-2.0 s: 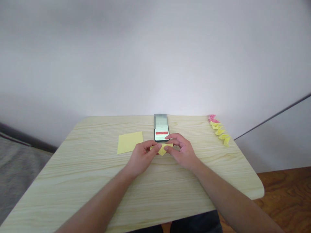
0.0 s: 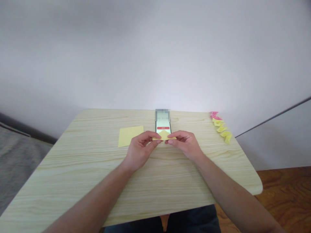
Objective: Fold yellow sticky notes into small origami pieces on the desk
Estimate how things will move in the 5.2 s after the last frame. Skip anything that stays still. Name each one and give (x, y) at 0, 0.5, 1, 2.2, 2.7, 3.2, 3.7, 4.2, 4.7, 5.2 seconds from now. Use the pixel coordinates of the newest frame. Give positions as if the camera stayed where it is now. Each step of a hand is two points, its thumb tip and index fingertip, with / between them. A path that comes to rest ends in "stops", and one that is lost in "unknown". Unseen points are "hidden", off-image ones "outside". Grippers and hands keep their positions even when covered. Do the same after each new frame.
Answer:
left hand: (161, 141)/(160, 138) (161, 142)/(158, 139) (161, 141)/(156, 139) (164, 145)/(161, 142) (162, 143)/(159, 136) (161, 141)/(160, 135) (164, 144)/(163, 146) (163, 143)/(163, 148) (162, 142)/(159, 147) (159, 139)/(157, 145)
right hand: (169, 143)/(168, 138) (170, 141)/(171, 138) (171, 139)/(173, 138) (169, 144)/(172, 140) (169, 142)/(167, 133) (167, 144)/(167, 132) (167, 146)/(167, 133) (166, 145)/(167, 147) (168, 143)/(169, 146) (172, 137)/(172, 142)

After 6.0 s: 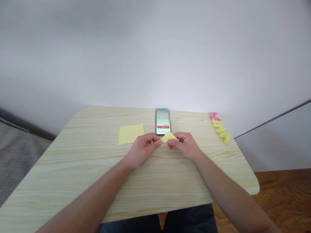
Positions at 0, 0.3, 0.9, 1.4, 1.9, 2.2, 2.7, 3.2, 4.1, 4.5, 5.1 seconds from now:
folded yellow sticky note: (169, 137) (168, 138) (165, 136) (163, 143) (165, 139) (165, 139) (165, 141) (165, 143) (167, 143) (168, 144) (171, 147)
left hand: (162, 141)/(160, 147) (163, 142)/(160, 147) (160, 139)/(157, 146) (160, 140)/(165, 137) (161, 140)/(162, 136) (162, 139)/(164, 136) (162, 141)/(162, 135) (162, 141)/(161, 140) (162, 142)/(161, 140) (164, 144)/(164, 141) (167, 150)/(170, 141)
right hand: (169, 142)/(170, 146) (168, 142)/(169, 145) (170, 139)/(172, 144) (171, 141)/(170, 145) (170, 139)/(167, 139) (169, 141)/(166, 140) (169, 143)/(167, 143) (169, 144)/(167, 143) (170, 143)/(168, 142) (167, 145)/(166, 142) (165, 147)/(164, 145)

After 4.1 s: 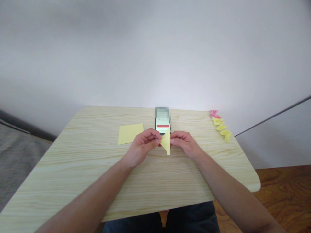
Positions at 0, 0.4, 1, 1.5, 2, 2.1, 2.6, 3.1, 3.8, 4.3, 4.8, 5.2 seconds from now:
left hand: (161, 141)/(161, 139) (163, 143)/(163, 139) (167, 149)/(169, 140) (165, 143)/(168, 137) (164, 141)/(167, 136) (163, 140)/(167, 137) (162, 138)/(164, 140) (163, 137)/(162, 139) (163, 139)/(162, 129) (164, 140)/(163, 138) (166, 145)/(166, 146) (166, 146)/(167, 144)
right hand: (170, 142)/(167, 141) (167, 144)/(166, 141) (165, 145)/(163, 144) (166, 143)/(169, 135) (169, 141)/(168, 140) (168, 141)/(168, 140) (168, 141)/(168, 141) (167, 140)/(168, 141) (167, 141)/(169, 135) (168, 146)/(167, 133) stops

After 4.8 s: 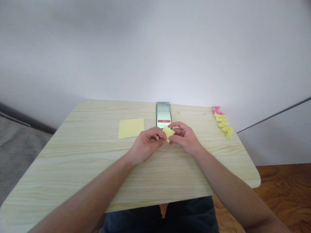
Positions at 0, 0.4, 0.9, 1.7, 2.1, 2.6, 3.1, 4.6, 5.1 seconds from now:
folded yellow sticky note: (168, 133) (168, 133) (168, 134) (165, 142) (166, 141) (165, 137) (164, 135) (167, 132) (165, 132)
left hand: (167, 140)/(167, 141) (168, 141)/(168, 139) (164, 135)/(164, 132) (166, 136)/(165, 139) (167, 137)/(165, 137) (164, 132)/(162, 140) (162, 130)/(161, 138) (165, 132)/(161, 138) (163, 132)/(159, 139)
right hand: (170, 140)/(169, 128) (169, 141)/(168, 128) (171, 138)/(169, 132) (167, 137)/(169, 139) (168, 137)/(168, 138) (168, 136)/(171, 139) (167, 138)/(169, 143) (168, 134)/(169, 135) (169, 135)/(169, 137)

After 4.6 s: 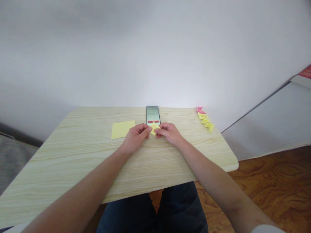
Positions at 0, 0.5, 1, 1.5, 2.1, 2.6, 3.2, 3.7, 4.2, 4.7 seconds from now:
folded yellow sticky note: (155, 129) (153, 129) (154, 133) (157, 133) (155, 134) (155, 130) (156, 130) (159, 138) (158, 139) (159, 135)
left hand: (152, 128)/(150, 134) (151, 128)/(148, 135) (152, 130)/(149, 137) (154, 134)/(147, 142) (153, 134)/(150, 141) (153, 131)/(150, 139) (152, 131)/(150, 137) (155, 136)/(149, 144) (155, 137)/(148, 145) (156, 139)/(157, 130)
right hand: (155, 130)/(157, 131) (156, 130)/(157, 134) (154, 133)/(155, 136) (157, 127)/(158, 133) (157, 134)/(158, 137) (156, 136)/(157, 139) (157, 136)/(158, 139) (157, 133)/(157, 136) (157, 134)/(158, 137) (160, 130)/(160, 132)

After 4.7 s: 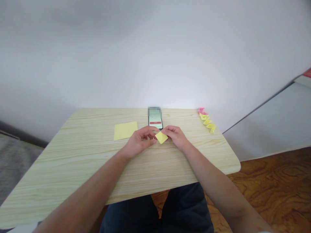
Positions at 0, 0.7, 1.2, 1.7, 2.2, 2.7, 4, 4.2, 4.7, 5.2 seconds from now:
folded yellow sticky note: (161, 137) (160, 136) (162, 144) (160, 149) (160, 151) stops
left hand: (158, 141)/(159, 132) (158, 136)/(156, 136) (162, 146)/(160, 144) (157, 151)/(158, 152) (157, 152)/(155, 152) (157, 151)/(156, 152) (155, 150)/(154, 152) (155, 151)/(155, 151) (155, 150)/(159, 148) (154, 154)/(161, 148)
right hand: (162, 131)/(162, 134) (164, 139)/(161, 134) (166, 147)/(164, 144) (163, 153)/(161, 153) (163, 152)/(163, 151) (165, 150)/(165, 150) (165, 148)/(168, 150) (164, 148)/(168, 150) (167, 149)/(165, 149) (170, 153)/(164, 150)

